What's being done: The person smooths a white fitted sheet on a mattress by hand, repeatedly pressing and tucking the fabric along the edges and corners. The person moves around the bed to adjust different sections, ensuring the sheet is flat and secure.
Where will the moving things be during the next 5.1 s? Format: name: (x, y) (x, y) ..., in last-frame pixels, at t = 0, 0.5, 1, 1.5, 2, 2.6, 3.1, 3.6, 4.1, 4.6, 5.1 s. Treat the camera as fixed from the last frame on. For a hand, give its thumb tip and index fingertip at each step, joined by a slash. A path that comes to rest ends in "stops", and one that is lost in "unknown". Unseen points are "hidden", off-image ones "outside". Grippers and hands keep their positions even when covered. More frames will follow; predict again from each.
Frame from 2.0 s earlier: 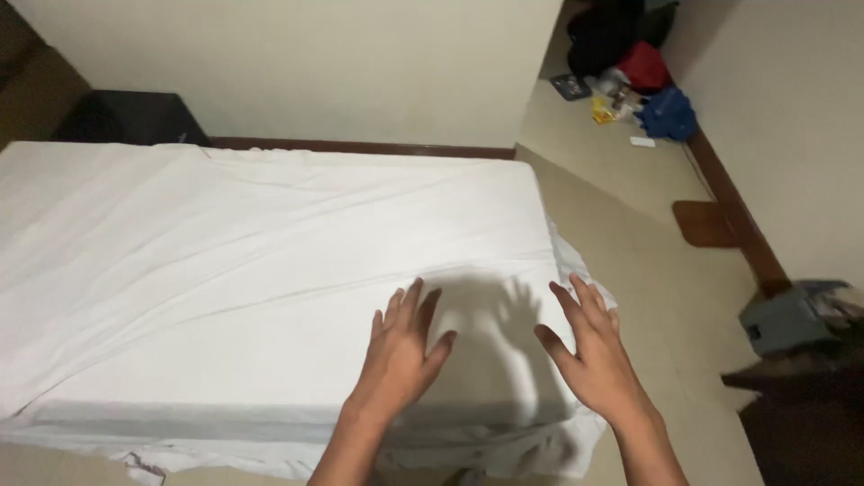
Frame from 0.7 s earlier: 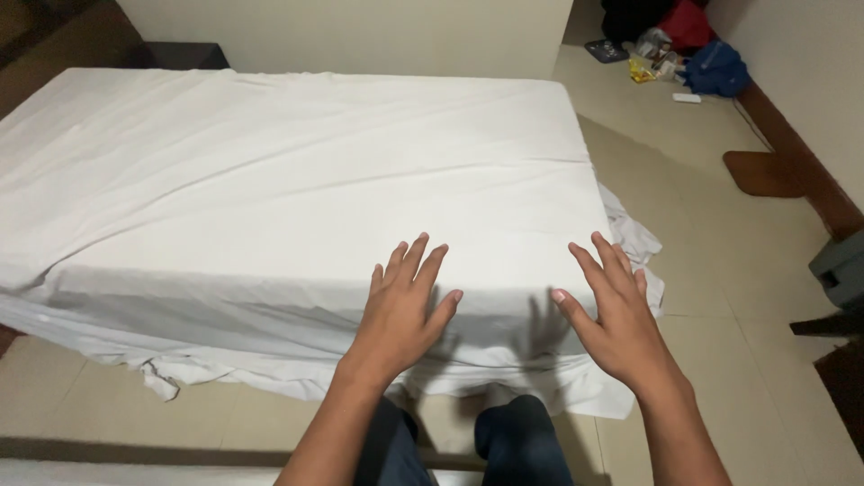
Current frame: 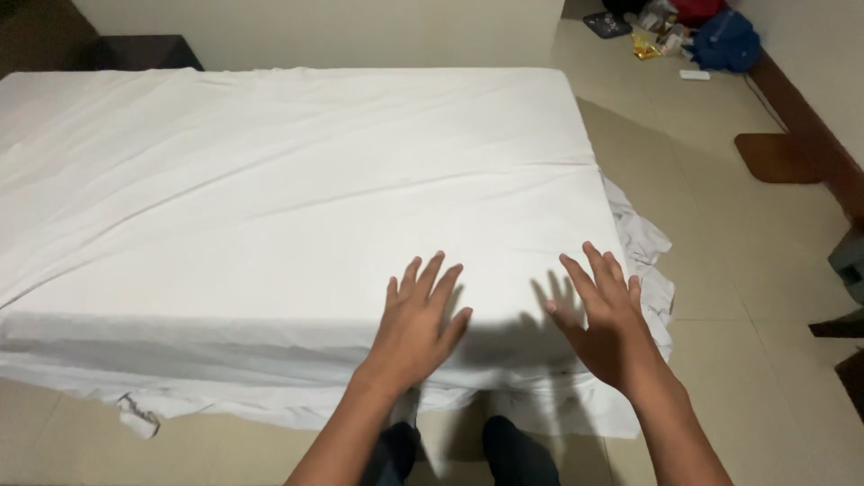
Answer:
white bed sheet: (297, 209) (297, 209) (391, 188) (385, 187) (385, 189) (401, 196) (409, 193) (419, 197) (425, 195) (427, 199) (418, 199)
left hand: (467, 311)/(455, 267) (500, 261)/(497, 234) (508, 257)/(503, 242) (500, 260)/(501, 256) (518, 278)/(516, 253) (512, 274)/(513, 269) (534, 283)/(538, 265) (548, 281)/(551, 276) (582, 312)/(579, 292) (585, 310)/(581, 306) (581, 310)/(583, 297)
right hand: (549, 309)/(564, 259) (540, 266)/(552, 232) (539, 258)/(541, 244) (554, 261)/(552, 254) (581, 291)/(584, 274) (589, 281)/(589, 280) (593, 291)/(595, 283) (589, 291)/(592, 283) (614, 319)/(614, 305) (632, 324)/(635, 319) (635, 320)/(637, 323)

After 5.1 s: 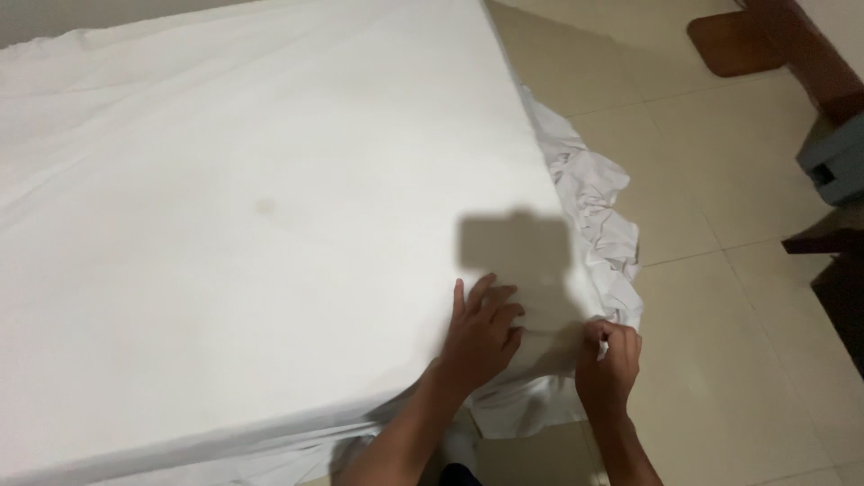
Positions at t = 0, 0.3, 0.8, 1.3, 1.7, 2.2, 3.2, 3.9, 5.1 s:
white bed sheet: (263, 223) (239, 226) (209, 231) (203, 231) (203, 232) (209, 236) (209, 245) (204, 261) (183, 270)
left hand: (518, 334)/(518, 316) (448, 321)/(443, 285) (389, 326)/(363, 289) (388, 328)/(358, 285) (388, 328)/(360, 285) (389, 329)/(361, 285) (389, 329)/(362, 285) (383, 330)/(357, 290) (323, 359)/(311, 328)
right hand: (590, 327)/(593, 330) (504, 313)/(507, 283) (430, 317)/(438, 270) (439, 313)/(437, 274) (438, 309)/(435, 271) (440, 309)/(436, 272) (440, 308)/(438, 271) (442, 307)/(440, 272) (356, 348)/(344, 319)

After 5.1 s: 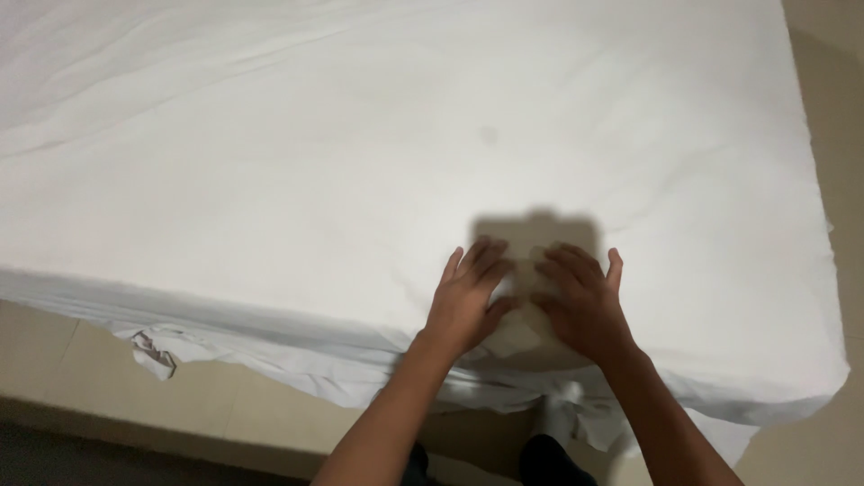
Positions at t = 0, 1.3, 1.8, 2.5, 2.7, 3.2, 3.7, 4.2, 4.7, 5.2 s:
white bed sheet: (405, 169) (407, 171) (402, 172) (428, 170) (436, 168) (451, 170) (480, 173) (498, 173) (494, 176) (381, 163)
left hand: (512, 301)/(512, 267) (550, 360)/(543, 279) (535, 347)/(539, 336) (623, 371)/(626, 352) (635, 362)/(633, 356) (665, 372)/(673, 359) (716, 372)/(722, 364) (743, 371)/(746, 371) (756, 371)/(756, 367) (605, 290)/(601, 254)
right hand: (539, 302)/(539, 269) (563, 341)/(581, 273) (587, 346)/(586, 339) (704, 371)/(709, 362) (708, 370)/(713, 366) (762, 381)/(762, 362) (768, 382)/(767, 374) (800, 388)/(829, 379) (800, 388)/(810, 388) (699, 319)/(715, 287)

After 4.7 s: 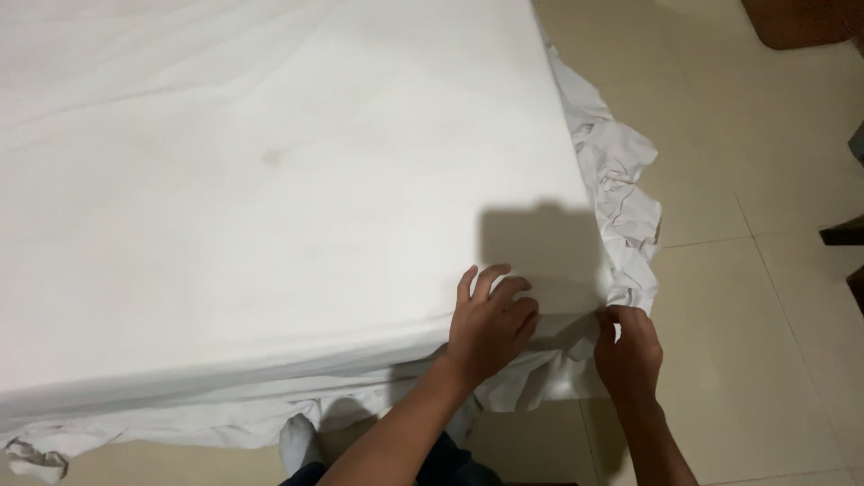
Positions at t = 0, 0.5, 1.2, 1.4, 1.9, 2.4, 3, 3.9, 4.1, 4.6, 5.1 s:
white bed sheet: (263, 196) (35, 191) stops
left hand: (534, 316)/(530, 312) (397, 277)/(387, 244) (353, 291)/(331, 253) (345, 292)/(326, 255) (211, 232)/(175, 176) outside outside unknown
right hand: (604, 315)/(609, 313) (487, 280)/(492, 248) (387, 293)/(385, 247) (387, 290)/(392, 242) (278, 213)/(287, 156) (34, 216)/(46, 125) outside outside outside outside outside

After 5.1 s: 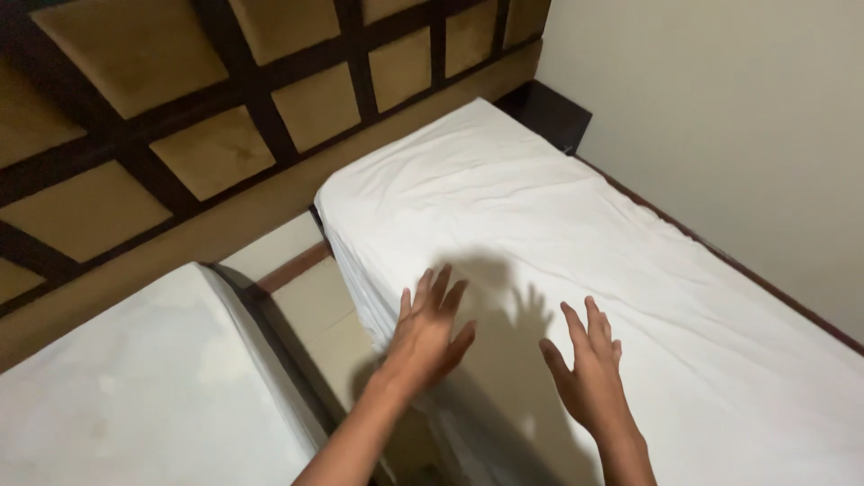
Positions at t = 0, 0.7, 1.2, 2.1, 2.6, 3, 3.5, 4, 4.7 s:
left hand: (472, 327)/(460, 280) (453, 291)/(442, 251) (461, 271)/(447, 234) (411, 217)/(407, 186) (424, 227)/(429, 197) (440, 271)/(446, 242) (417, 343)/(425, 311) (396, 368)/(403, 334) (392, 373)/(401, 342)
right hand: (543, 346)/(565, 307) (525, 308)/(543, 274) (536, 281)/(546, 248) (473, 234)/(495, 214) (488, 257)/(517, 239) (496, 305)/(525, 289) (466, 373)/(493, 356) (451, 405)/(482, 385) (446, 411)/(475, 392)

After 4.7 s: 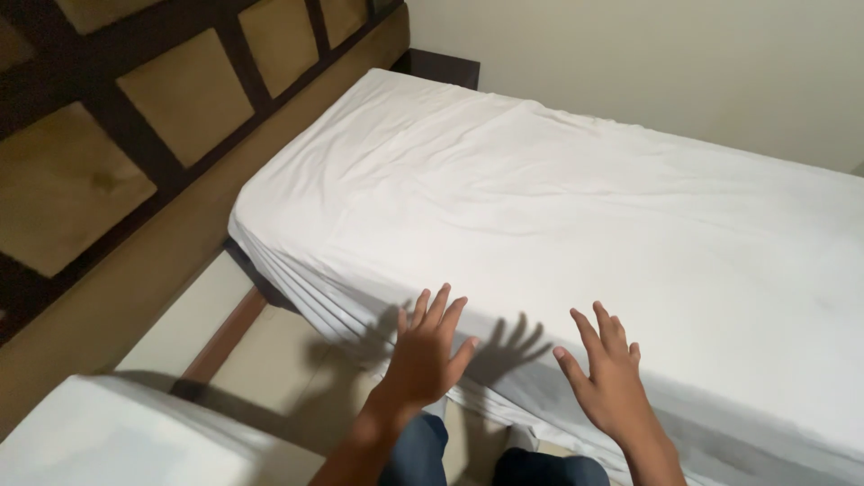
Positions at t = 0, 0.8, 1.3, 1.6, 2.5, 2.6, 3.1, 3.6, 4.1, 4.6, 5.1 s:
white bed sheet: (553, 250) (553, 250) (495, 218) (496, 220) (502, 222) (505, 221) (514, 225) (523, 228) (529, 228) stops
left hand: (473, 342)/(461, 300) (487, 262)/(489, 246) (494, 258)/(492, 249) (491, 256)/(487, 254) (529, 277)/(526, 259) (544, 280)/(543, 258) (547, 299)/(550, 274) (557, 323)/(556, 320) (565, 327)/(568, 311) (586, 345)/(580, 342) (550, 295)/(552, 278)
right hand: (558, 352)/(574, 314) (538, 277)/(546, 249) (544, 257)/(546, 251) (547, 258)/(549, 252) (556, 283)/(572, 262) (570, 287)/(588, 267) (567, 314)/(582, 287) (581, 348)/(583, 336) (593, 347)/(596, 326) (635, 376)/(631, 366) (588, 322)/(598, 304)

